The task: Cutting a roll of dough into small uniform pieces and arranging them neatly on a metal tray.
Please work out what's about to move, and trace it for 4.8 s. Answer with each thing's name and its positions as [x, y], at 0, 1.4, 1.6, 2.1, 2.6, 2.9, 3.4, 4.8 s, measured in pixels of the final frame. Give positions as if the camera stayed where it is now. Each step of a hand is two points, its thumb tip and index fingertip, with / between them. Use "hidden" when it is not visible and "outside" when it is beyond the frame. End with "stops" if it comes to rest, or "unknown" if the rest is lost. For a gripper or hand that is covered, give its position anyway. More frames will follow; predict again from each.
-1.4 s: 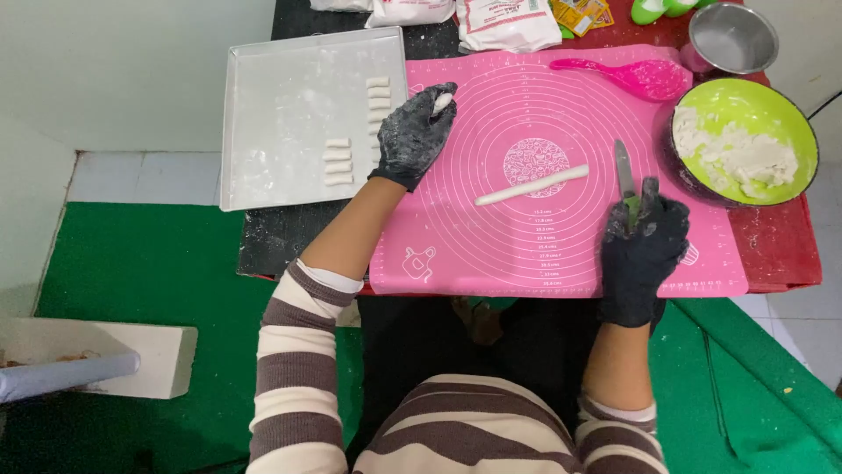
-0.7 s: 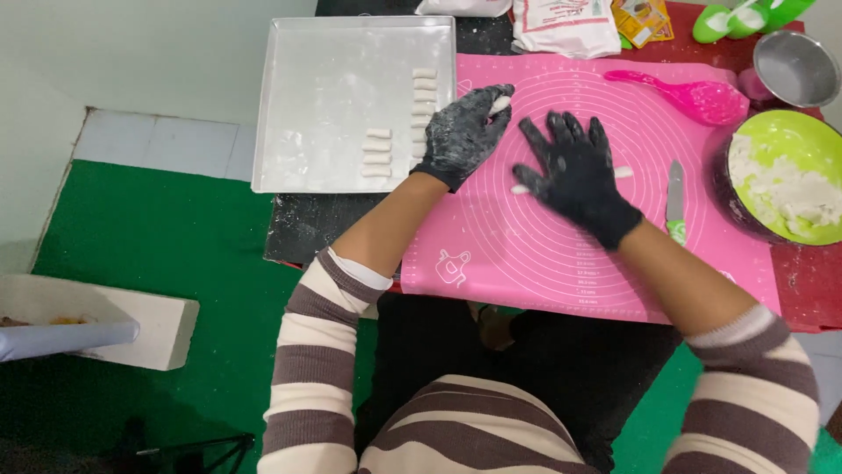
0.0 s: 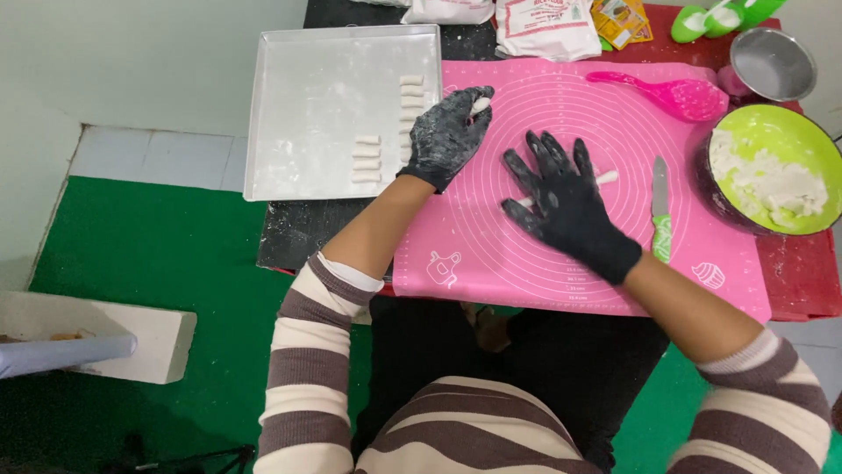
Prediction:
long white dough roll: [566, 190] [558, 203] [558, 203] [552, 162] [559, 181] [564, 199] stops
small lump of white dough: [480, 105] [476, 101] [474, 100] [472, 94] [472, 97] [474, 101] [520, 149] [543, 182]
left hand: [486, 108]/[489, 90] [481, 103]/[485, 86] [480, 105]/[483, 86] [477, 101]/[481, 78] [478, 101]/[480, 81] [493, 104]/[486, 94] [529, 140]/[549, 134] [505, 120]/[569, 125]
right hand: [505, 203]/[507, 156] [591, 193]/[589, 155] [552, 205]/[563, 157] [481, 128]/[492, 89] [493, 187]/[498, 139] [512, 219]/[519, 163] [538, 174]/[564, 134] [535, 194]/[545, 165]

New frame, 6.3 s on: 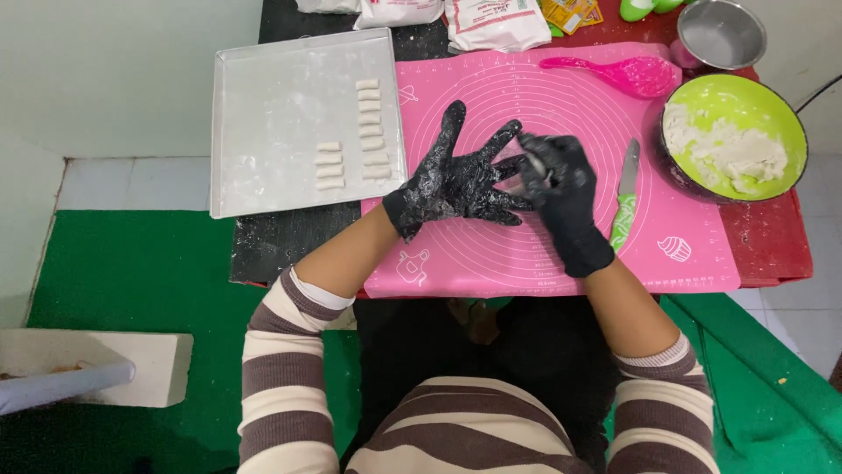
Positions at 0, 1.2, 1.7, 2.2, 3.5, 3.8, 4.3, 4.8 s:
small lump of white dough: [535, 165] [594, 146] [610, 150] hidden hidden hidden hidden hidden
left hand: [449, 111]/[515, 122] [422, 88]/[479, 86] [419, 88]/[472, 86] [441, 102]/[464, 92] [461, 124]/[466, 108] [463, 123]/[472, 109] [518, 169]/[518, 147] [567, 168]/[580, 140]
right hand: [521, 160]/[523, 140] [601, 140]/[596, 104] [615, 143]/[608, 103] [740, 138]/[742, 94] [724, 132]/[712, 100] [607, 201]/[645, 177] [614, 203]/[626, 180] [614, 198]/[628, 184]

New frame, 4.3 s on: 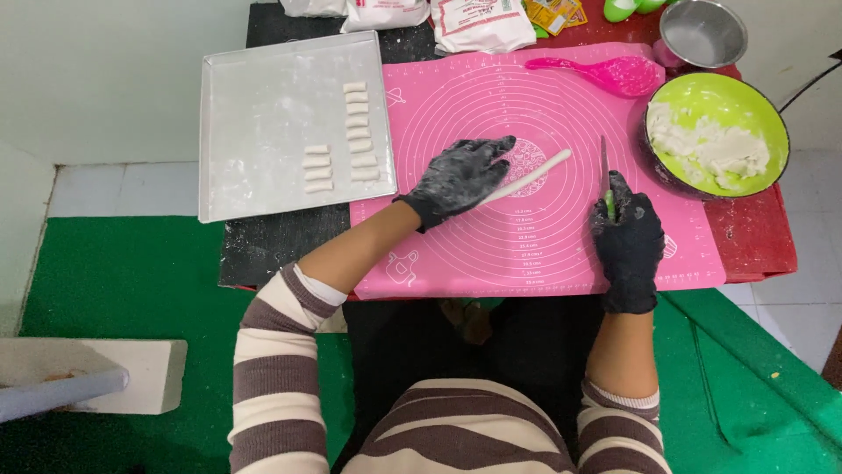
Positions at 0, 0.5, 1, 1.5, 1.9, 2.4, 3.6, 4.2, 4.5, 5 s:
green-handled knife: [608, 192] [611, 193] [579, 212] [550, 210] [544, 206] [544, 202] [587, 197] [589, 196] [601, 190] [584, 196]
left hand: [507, 170]/[507, 148] [556, 168]/[569, 140] [555, 156]/[567, 137] [547, 168]/[564, 144] [547, 169]/[568, 144] [550, 164]/[570, 142] [491, 83]/[528, 81] [482, 77]/[515, 73] [485, 79]/[508, 73] [493, 85]/[513, 74]
right hand: [603, 202]/[615, 179] [603, 197]/[616, 183] [570, 220]/[582, 208] [545, 213]/[550, 226] [534, 207]/[541, 225] [531, 204]/[539, 213] [581, 206]/[593, 195] [586, 206]/[597, 195] [602, 196]/[605, 180] [590, 204]/[588, 180]

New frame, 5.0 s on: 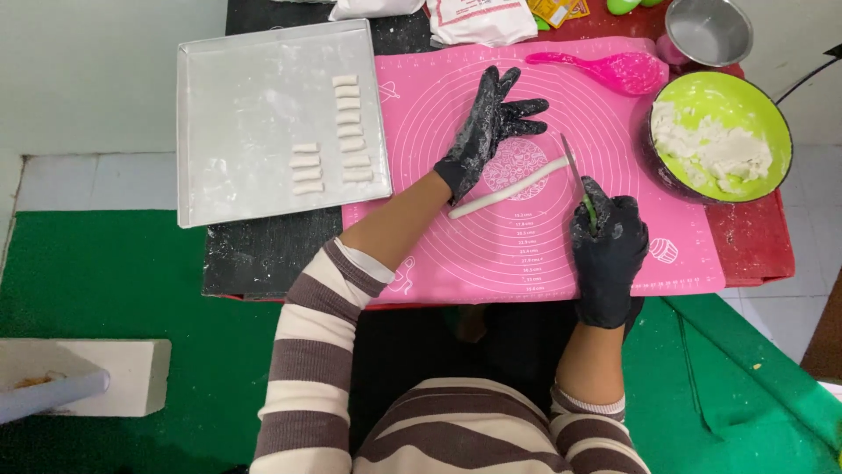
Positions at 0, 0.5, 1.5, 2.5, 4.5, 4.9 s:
green-handled knife: [584, 196] [582, 197] [606, 192] [600, 198] [619, 185] [569, 210]
left hand: [492, 79]/[511, 66] [490, 78]/[507, 65] [490, 74]/[513, 69] [537, 149]/[564, 118] [517, 93]/[520, 69] [474, 75]/[468, 49]
right hand: [590, 205]/[589, 180] [587, 204]/[584, 180] [609, 203]/[617, 180] [599, 208]/[612, 198] [624, 192]/[624, 167] [574, 225]/[573, 200]

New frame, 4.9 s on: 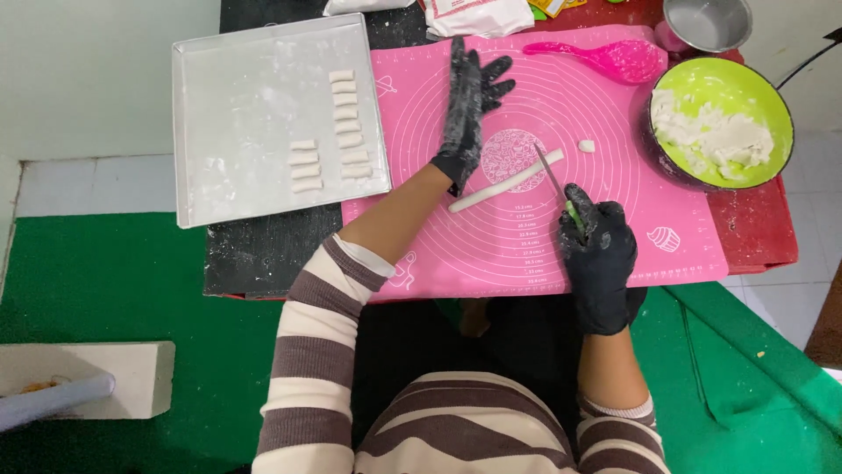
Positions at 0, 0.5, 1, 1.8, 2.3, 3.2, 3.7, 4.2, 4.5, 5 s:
green-handled knife: [567, 200] [565, 202] [563, 201] [570, 199] [565, 199] [559, 201] [558, 202] [558, 208] [536, 212] [535, 211]
left hand: [468, 66]/[463, 40] [456, 69]/[448, 48] [460, 69]/[448, 47] [460, 69]/[450, 46] [458, 65]/[455, 44] [462, 69]/[451, 48] [456, 65]/[453, 44] stops
right hand: [573, 215]/[571, 191] [571, 217]/[572, 191] [569, 214]/[568, 191] [572, 207]/[577, 186] [567, 211]/[570, 188] [565, 212]/[563, 189] [562, 213]/[563, 189] [559, 221]/[565, 198] [540, 228]/[544, 205] [538, 225]/[540, 204]

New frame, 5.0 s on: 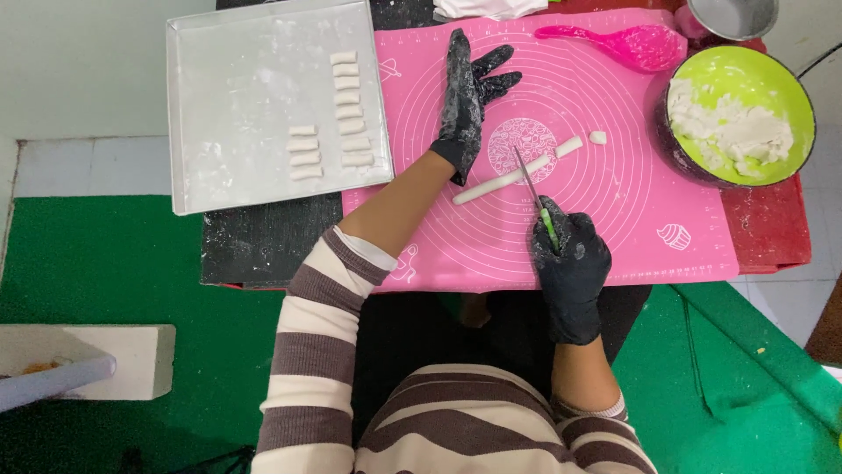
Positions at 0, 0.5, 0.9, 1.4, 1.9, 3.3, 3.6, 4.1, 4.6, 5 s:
left hand: [460, 50]/[460, 30] [461, 49]/[463, 30] [464, 54]/[460, 33] [464, 53]/[459, 32] [459, 46]/[484, 32] [467, 53]/[457, 32] [458, 48]/[459, 32] [462, 49]/[470, 30] [460, 50]/[460, 31] [461, 50]/[458, 31]

